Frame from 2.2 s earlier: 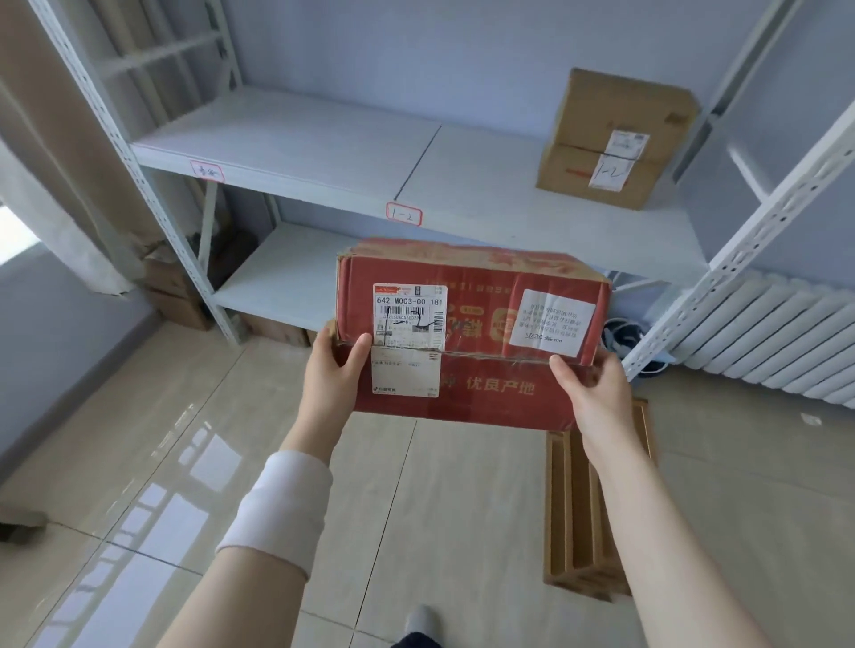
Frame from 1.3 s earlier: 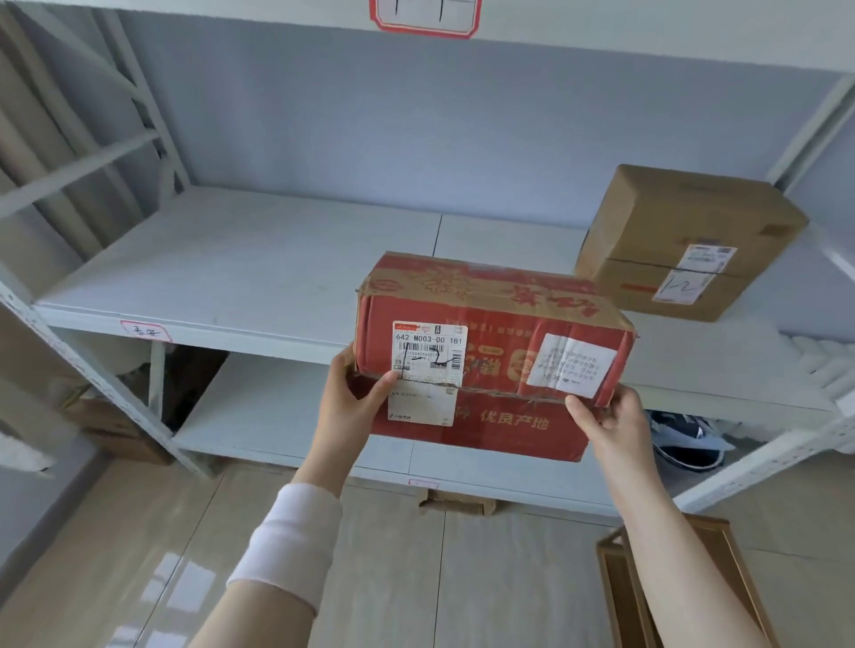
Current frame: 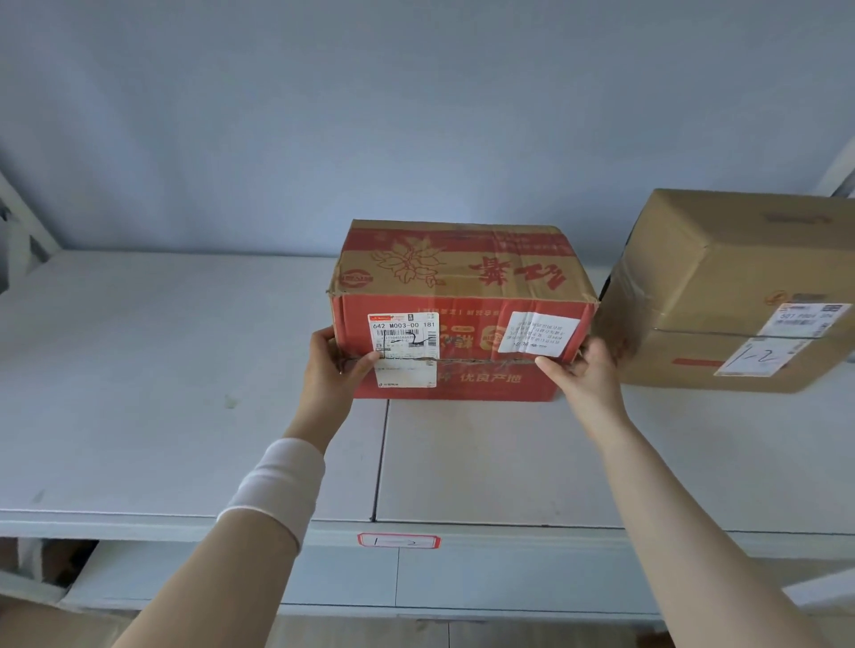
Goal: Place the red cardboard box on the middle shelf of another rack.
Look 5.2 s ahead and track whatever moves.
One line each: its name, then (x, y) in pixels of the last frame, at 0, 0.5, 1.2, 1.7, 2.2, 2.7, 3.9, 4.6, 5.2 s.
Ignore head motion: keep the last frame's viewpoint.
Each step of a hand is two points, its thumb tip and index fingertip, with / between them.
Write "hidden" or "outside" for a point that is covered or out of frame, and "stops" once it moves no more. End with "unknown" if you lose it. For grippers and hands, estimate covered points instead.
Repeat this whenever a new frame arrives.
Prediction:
large red cardboard box: (458, 314) (458, 307) (457, 305) (457, 305) (457, 305) (457, 305) (458, 294) (455, 280) (440, 282)
left hand: (376, 352)/(348, 334) (378, 345)/(352, 322) (370, 572)/(332, 517) outside outside (432, 604)/(403, 539) (391, 349)/(358, 320) (389, 345)/(336, 309) (544, 420)/(478, 371)
right hand: (537, 359)/(557, 339) (530, 349)/(550, 331) (538, 565)/(563, 499) outside outside (558, 641)/(588, 547) (514, 358)/(544, 329) (507, 348)/(549, 319) (689, 417)/(717, 391)

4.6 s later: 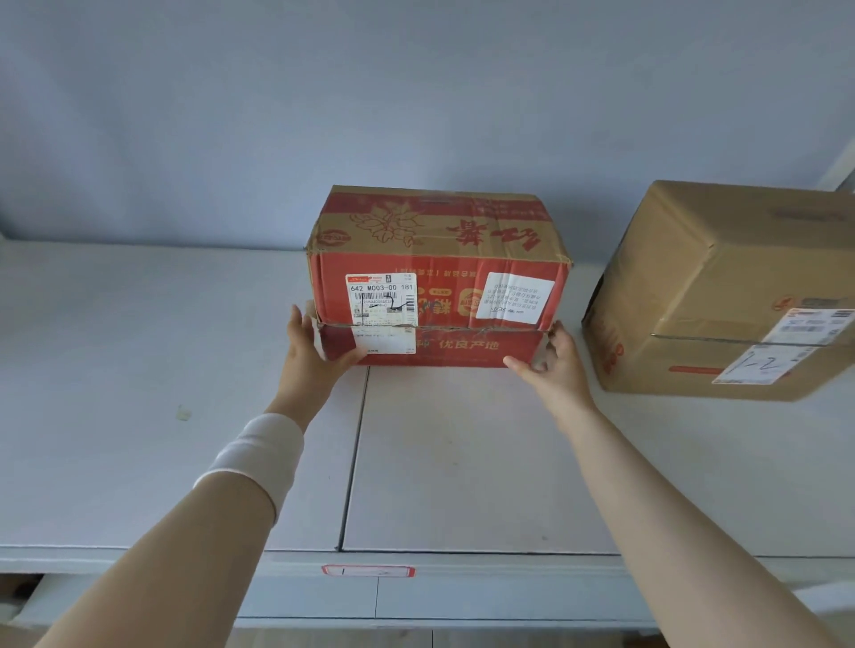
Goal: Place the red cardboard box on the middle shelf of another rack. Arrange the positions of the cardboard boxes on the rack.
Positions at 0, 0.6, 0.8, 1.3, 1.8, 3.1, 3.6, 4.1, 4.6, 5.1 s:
large red cardboard box: (437, 278) (420, 280) stops
brown cardboard box marked 1-2: (728, 294) (728, 294) (728, 294) (725, 289) (711, 271) (751, 290) stops
left hand: (363, 349)/(305, 309) (532, 437)/(459, 381) (647, 442)/(566, 386) (662, 365)/(616, 327) (644, 334)/(612, 307) outside unknown
right hand: (492, 354)/(538, 321) (689, 432)/(718, 402) (786, 428)/(815, 404) (784, 373)/(797, 348) (759, 348)/(775, 323) outside unknown

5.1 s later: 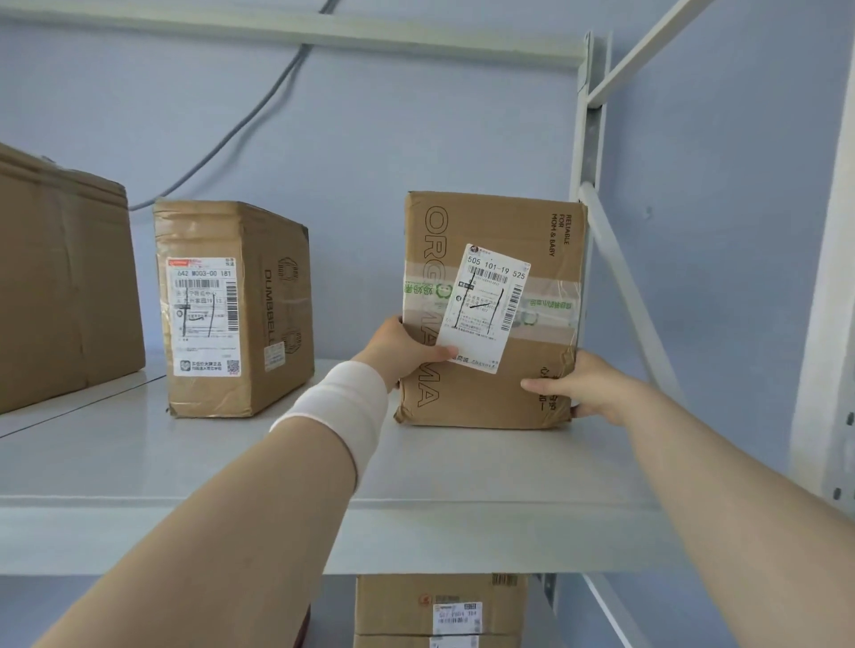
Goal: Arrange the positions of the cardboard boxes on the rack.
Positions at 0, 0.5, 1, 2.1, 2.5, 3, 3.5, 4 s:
brown box with green-printed tape: (492, 311) (485, 309) (486, 309) (517, 308) stops
narrow brown dumbbell box: (234, 309) (234, 309) (234, 309) (234, 309) (234, 309) (240, 308) (268, 306) (269, 306)
left hand: (459, 350)/(427, 328) (459, 343)/(426, 323) (462, 342)/(424, 324) (301, 341)/(314, 288) (179, 287)/(180, 252) (206, 357)/(208, 332) (235, 354)/(241, 336) (229, 364)/(237, 348)
right hand: (520, 389)/(527, 366) (508, 376)/(520, 357) (509, 375)/(517, 357) (358, 377)/(380, 316) (244, 351)/(303, 302) (239, 364)/(303, 328) (268, 362)/(304, 335) (266, 360)/(308, 331)

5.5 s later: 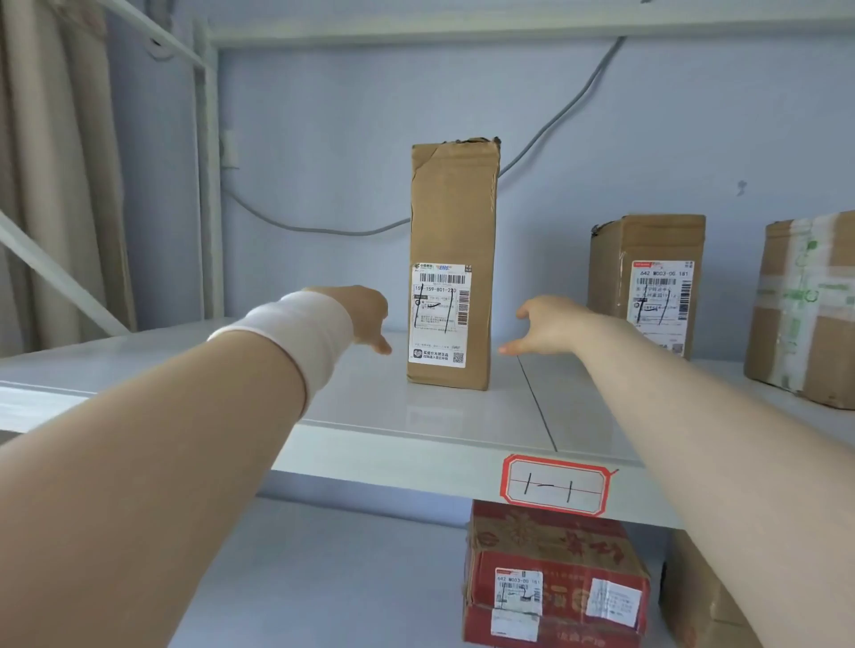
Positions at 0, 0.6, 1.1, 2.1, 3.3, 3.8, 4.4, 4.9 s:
tall brown cardboard box: (453, 265) (457, 261) (459, 262) (457, 261) (469, 279) (469, 279) hidden hidden
left hand: (391, 346)/(379, 313) (438, 330)/(435, 324) (443, 325)/(440, 321) (441, 337)/(432, 330) (662, 461)/(631, 409) outside unknown
right hand: (493, 346)/(518, 312) (466, 335)/(481, 329) (469, 331)/(483, 326) (475, 340)/(495, 335) (693, 485)/(693, 424) outside unknown

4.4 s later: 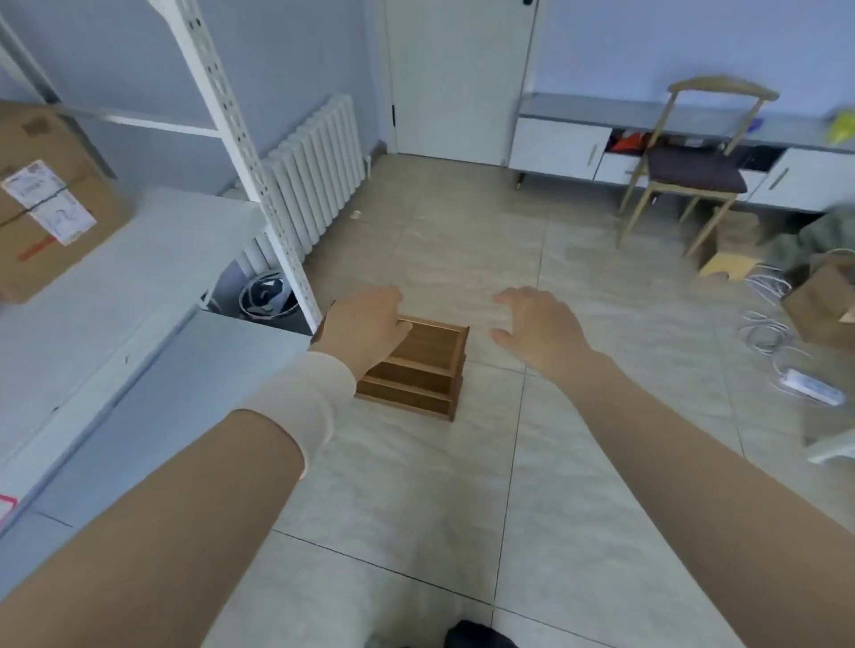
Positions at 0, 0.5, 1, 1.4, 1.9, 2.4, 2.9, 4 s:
left hand: (409, 314)/(398, 294) (560, 372)/(558, 352) (726, 525)/(728, 507) outside outside unknown
right hand: (490, 322)/(494, 292) (613, 417)/(633, 396) (767, 596)/(804, 598) outside outside unknown

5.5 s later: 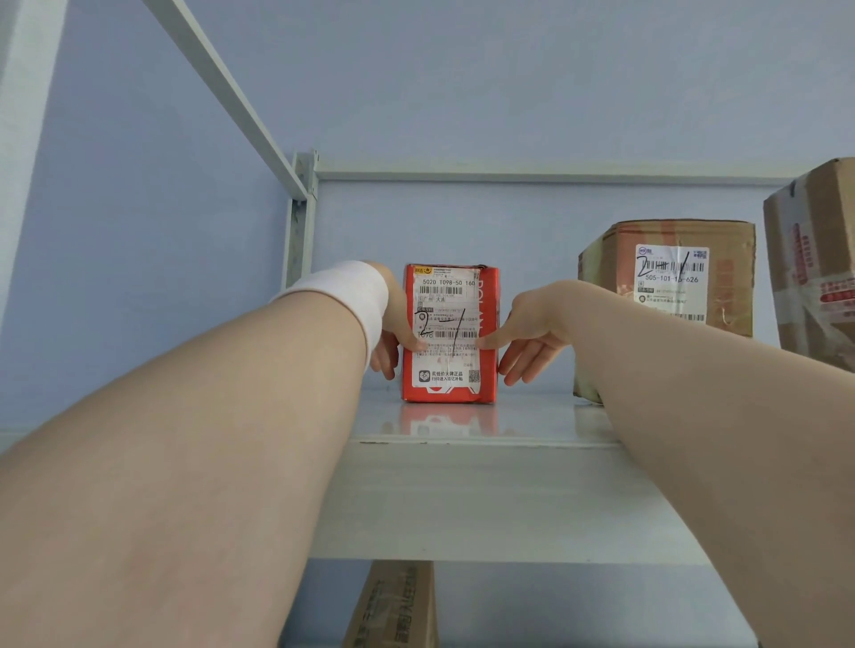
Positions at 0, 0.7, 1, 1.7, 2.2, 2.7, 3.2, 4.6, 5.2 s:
small red box: (450, 334) (538, 297) stops
small brown box with a dark stain: (672, 287) (672, 287) (672, 287) (658, 315) (645, 317) (630, 317) (654, 293) stops
large brown box with red-printed tape: (815, 261) (815, 261) (815, 261) (815, 261) (815, 261) (815, 261) (815, 261) (802, 283) (779, 291)
left hand: (415, 358)/(393, 361) (529, 356)/(476, 360) (639, 373)/(558, 363) (624, 342)/(562, 322) (611, 349)/(587, 348) (598, 350)/(578, 347) (633, 315)/(600, 326) outside/(799, 321) (819, 354)/(765, 352)
right hand: (471, 356)/(492, 354) (625, 362)/(631, 362) (758, 373)/(751, 370) (719, 359)/(708, 354) (708, 363)/(690, 358) (691, 364)/(675, 356) (758, 331)/(743, 328) outside outside

